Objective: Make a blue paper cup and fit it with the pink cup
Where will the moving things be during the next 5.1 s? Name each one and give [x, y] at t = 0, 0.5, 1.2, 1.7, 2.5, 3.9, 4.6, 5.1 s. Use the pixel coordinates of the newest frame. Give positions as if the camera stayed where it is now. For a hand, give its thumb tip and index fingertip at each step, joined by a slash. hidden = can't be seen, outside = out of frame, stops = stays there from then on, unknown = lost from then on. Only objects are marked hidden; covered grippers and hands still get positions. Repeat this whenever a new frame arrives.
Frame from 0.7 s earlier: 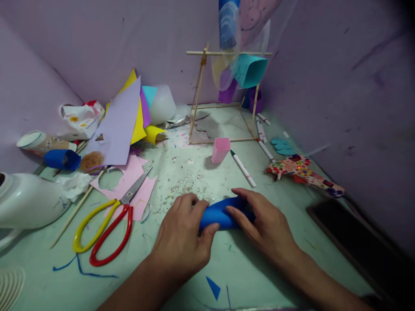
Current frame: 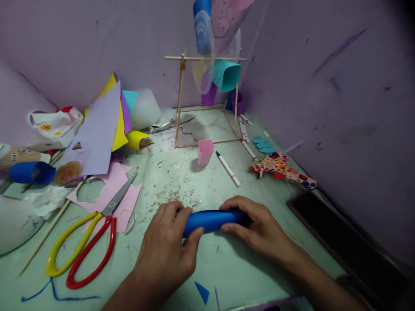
blue paper sheet: [211, 221] [204, 226] [209, 239] [221, 253] [226, 252] [213, 206] [209, 201] [216, 201]
left hand: [195, 226]/[193, 212] [192, 233]/[200, 219] [197, 250]/[211, 230] [209, 234]/[222, 232] [225, 243]/[228, 249] [244, 237]/[241, 229] [231, 231]/[217, 210] [217, 224]/[208, 207]
right hand: [223, 225]/[222, 211] [238, 219]/[223, 207] [235, 227]/[220, 228] [236, 232]/[216, 230] [234, 236]/[233, 236] unknown

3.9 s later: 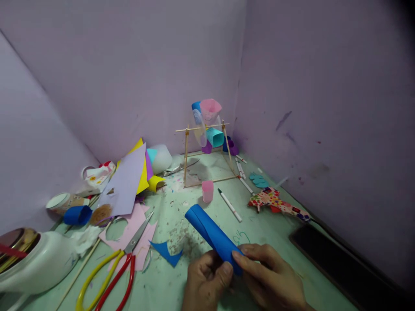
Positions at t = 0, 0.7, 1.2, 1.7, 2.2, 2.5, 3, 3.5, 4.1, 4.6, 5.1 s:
blue paper sheet: [214, 237] [210, 232] [217, 233] [226, 233] [219, 233] [218, 231] [207, 226] [211, 225] [219, 232] [223, 236] [223, 241]
left hand: [235, 259]/[239, 259] [227, 256]/[219, 242] [219, 254]/[212, 239] [213, 246]/[206, 235] [208, 239]/[199, 228] [203, 237]/[195, 225] [193, 238]/[193, 230] [196, 234]/[196, 235] [205, 236]/[200, 236] [207, 239]/[204, 239] [208, 246]/[206, 244]

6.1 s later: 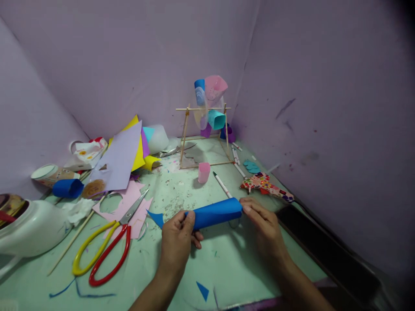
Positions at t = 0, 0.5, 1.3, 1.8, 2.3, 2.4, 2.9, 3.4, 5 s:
blue paper sheet: [215, 213] [217, 214] [215, 214] [202, 221] [196, 222] [196, 224] [195, 223] [195, 218] [192, 219]
left hand: [197, 209]/[199, 224] [202, 213]/[204, 222] [199, 212]/[200, 218] [194, 227]/[197, 221] [197, 247]/[197, 255] [196, 248]/[195, 258] [188, 233]/[193, 231] [192, 230]/[191, 235] [180, 216]/[163, 226]
right hand: [244, 207]/[240, 215] [237, 206]/[239, 216] [237, 205]/[235, 215] [218, 237]/[219, 229] [219, 248]/[214, 241] [217, 241]/[213, 239] [212, 239]/[206, 220] [207, 225]/[205, 210] [203, 219]/[202, 210]

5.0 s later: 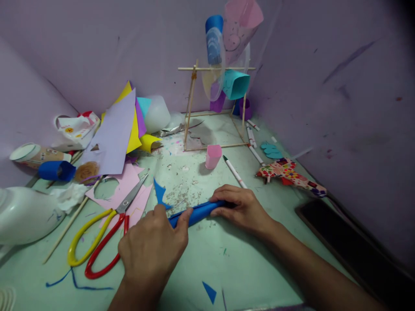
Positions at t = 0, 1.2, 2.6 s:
blue paper sheet: [198, 213] [214, 228] [195, 235]
right hand: [210, 213]/[209, 203] [228, 222]/[216, 223] [209, 231]/[213, 233]

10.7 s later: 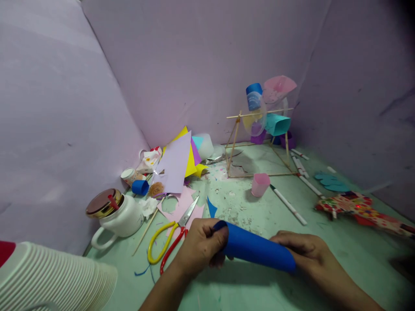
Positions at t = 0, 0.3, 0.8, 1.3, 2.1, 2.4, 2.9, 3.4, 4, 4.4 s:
blue paper sheet: [255, 248] [260, 255] [260, 294] [263, 288] [252, 219] [246, 225] [239, 180] [236, 176] [242, 215] [240, 217]
left hand: [232, 228]/[228, 247] [267, 301]/[247, 222] outside/[294, 273] [278, 293]/[266, 244] [246, 230]/[234, 215] [236, 222]/[224, 209] [242, 183]/[226, 166] [253, 181]/[239, 174] [211, 207]/[209, 194] [214, 205]/[213, 203]
right hand: [273, 248]/[268, 254] [266, 258]/[271, 267] [258, 273]/[280, 290] [262, 271]/[271, 281] [280, 240]/[275, 235] [285, 244]/[267, 237] [254, 199]/[246, 195] [247, 189]/[241, 187] [268, 232]/[259, 230] [272, 234]/[261, 228]

